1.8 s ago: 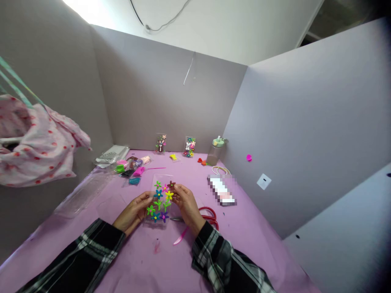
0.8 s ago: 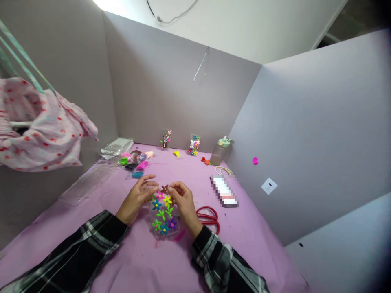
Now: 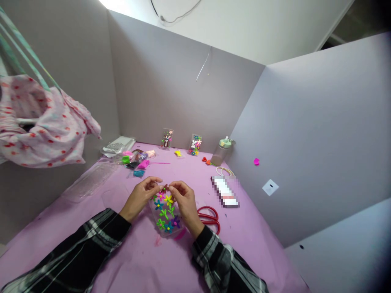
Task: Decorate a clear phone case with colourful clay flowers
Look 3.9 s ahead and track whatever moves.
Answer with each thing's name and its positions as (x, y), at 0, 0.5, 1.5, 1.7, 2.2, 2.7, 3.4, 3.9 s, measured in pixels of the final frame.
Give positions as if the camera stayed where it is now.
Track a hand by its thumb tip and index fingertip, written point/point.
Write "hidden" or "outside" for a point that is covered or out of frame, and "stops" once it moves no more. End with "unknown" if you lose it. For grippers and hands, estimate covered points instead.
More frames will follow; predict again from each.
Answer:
flower-decorated clear phone case: (166, 212) (165, 211) (164, 213) (164, 213) (165, 214) (164, 211) (173, 195) (162, 189)
left hand: (165, 186)/(163, 182) (164, 185)/(162, 182) (167, 186)/(165, 182) (166, 186)/(165, 183) (167, 186)/(165, 185) (163, 183)/(162, 181) (160, 194)/(162, 192) (152, 187)/(150, 188)
right hand: (169, 187)/(169, 189) (167, 189)/(167, 190) (167, 191)/(166, 191) (166, 191)/(166, 192) (167, 192)/(166, 191) (169, 189)/(165, 191) (183, 182)/(181, 184) (171, 194)/(170, 189)

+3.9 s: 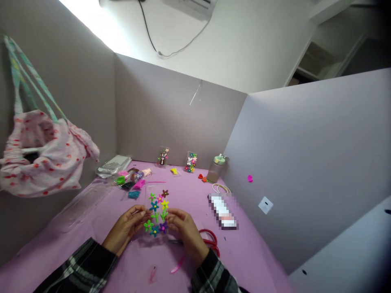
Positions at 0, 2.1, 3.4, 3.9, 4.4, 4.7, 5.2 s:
flower-decorated clear phone case: (158, 212) (140, 154) (142, 155) stops
packet of white clay: hidden hidden (16, 184) (130, 247) (136, 247) (131, 252) (131, 246)
left hand: (147, 211)/(145, 211) (118, 219)/(127, 213) outside/(13, 242) (123, 250)/(127, 241) (141, 257)/(135, 268) (131, 265)/(127, 275) (131, 260)/(130, 269)
right hand: (167, 218)/(166, 212) (123, 149)/(124, 157) (46, 186)/(30, 171) (144, 242)/(147, 249) (135, 259)/(142, 262) (126, 278)/(131, 279) (132, 266)/(128, 272)

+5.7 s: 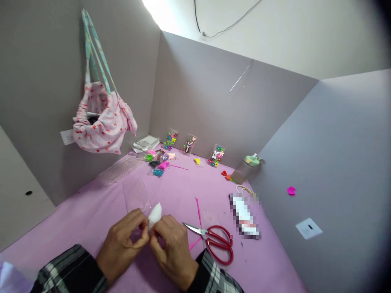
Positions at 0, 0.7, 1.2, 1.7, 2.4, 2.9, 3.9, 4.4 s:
packet of white clay: (155, 216) (155, 218) (172, 209) (183, 200) (164, 215) (161, 221) (158, 219) (157, 220)
plain clear phone case: (137, 197) (137, 197) (137, 199) (169, 212) (172, 200) stops
left hand: (145, 225)/(144, 234) (149, 219)/(145, 222) (136, 216)/(134, 193) (163, 212)/(168, 202) (155, 218)/(163, 211) (155, 221)/(162, 221) (152, 217)/(153, 217) (151, 217)/(150, 220)
right hand: (152, 233)/(151, 240) (156, 226)/(156, 223) (165, 216)/(166, 208) (177, 205)/(180, 191) (164, 220)/(155, 211) (158, 223)/(154, 220) (154, 225)/(152, 222) (154, 224)/(151, 220)

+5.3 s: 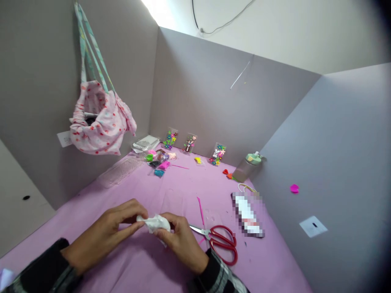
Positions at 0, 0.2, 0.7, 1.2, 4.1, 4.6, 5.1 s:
packet of white clay: (159, 224) (160, 224) (163, 216) (164, 218) (195, 201) stops
small piece of white clay: (141, 219) (144, 218) (136, 203) (138, 214) hidden hidden (119, 223)
left hand: (145, 223)/(148, 225) (148, 222)/(152, 223) (144, 205)/(142, 205) (150, 212)/(152, 215) unknown
right hand: (153, 231)/(152, 232) (154, 231)/(152, 231) (158, 224)/(158, 224) (159, 225)/(157, 221) (63, 267)/(93, 199) (73, 261)/(109, 194) (86, 265)/(118, 208)

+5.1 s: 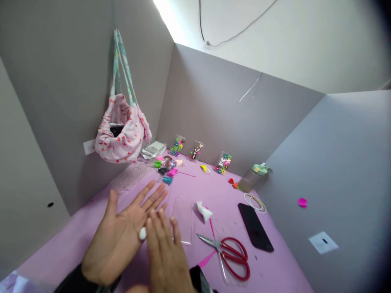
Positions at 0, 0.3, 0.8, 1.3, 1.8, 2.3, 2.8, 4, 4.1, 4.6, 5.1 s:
small piece of white clay: (143, 234) (140, 236) (148, 240) (186, 201) (181, 205) (181, 208) (180, 209) stops
right hand: (114, 276)/(143, 218) outside/(137, 226) (152, 242)/(151, 230) (186, 203)/(185, 198) (182, 209)/(182, 202) (179, 213)/(179, 203) (179, 214)/(177, 204) (177, 215)/(177, 206) (179, 214)/(177, 205) (178, 216)/(176, 204) (177, 218)/(177, 204)

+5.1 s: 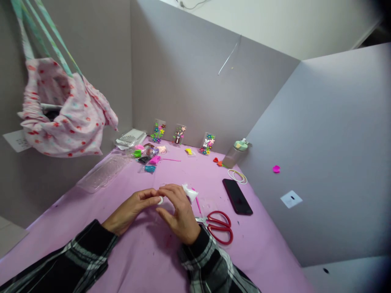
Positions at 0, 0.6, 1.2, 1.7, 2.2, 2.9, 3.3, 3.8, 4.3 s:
left hand: (161, 199)/(165, 199) (162, 200)/(169, 197) (161, 199)/(166, 198) (160, 196)/(166, 197) (162, 196)/(166, 197) (156, 190)/(157, 189) (162, 199)/(163, 193) (162, 199)/(162, 191) (162, 199)/(163, 190)
right hand: (158, 207)/(156, 193) (160, 205)/(156, 195) (158, 208)/(156, 193) (159, 206)/(156, 194) (162, 201)/(157, 195) (165, 208)/(162, 205) (162, 205)/(157, 195) stops

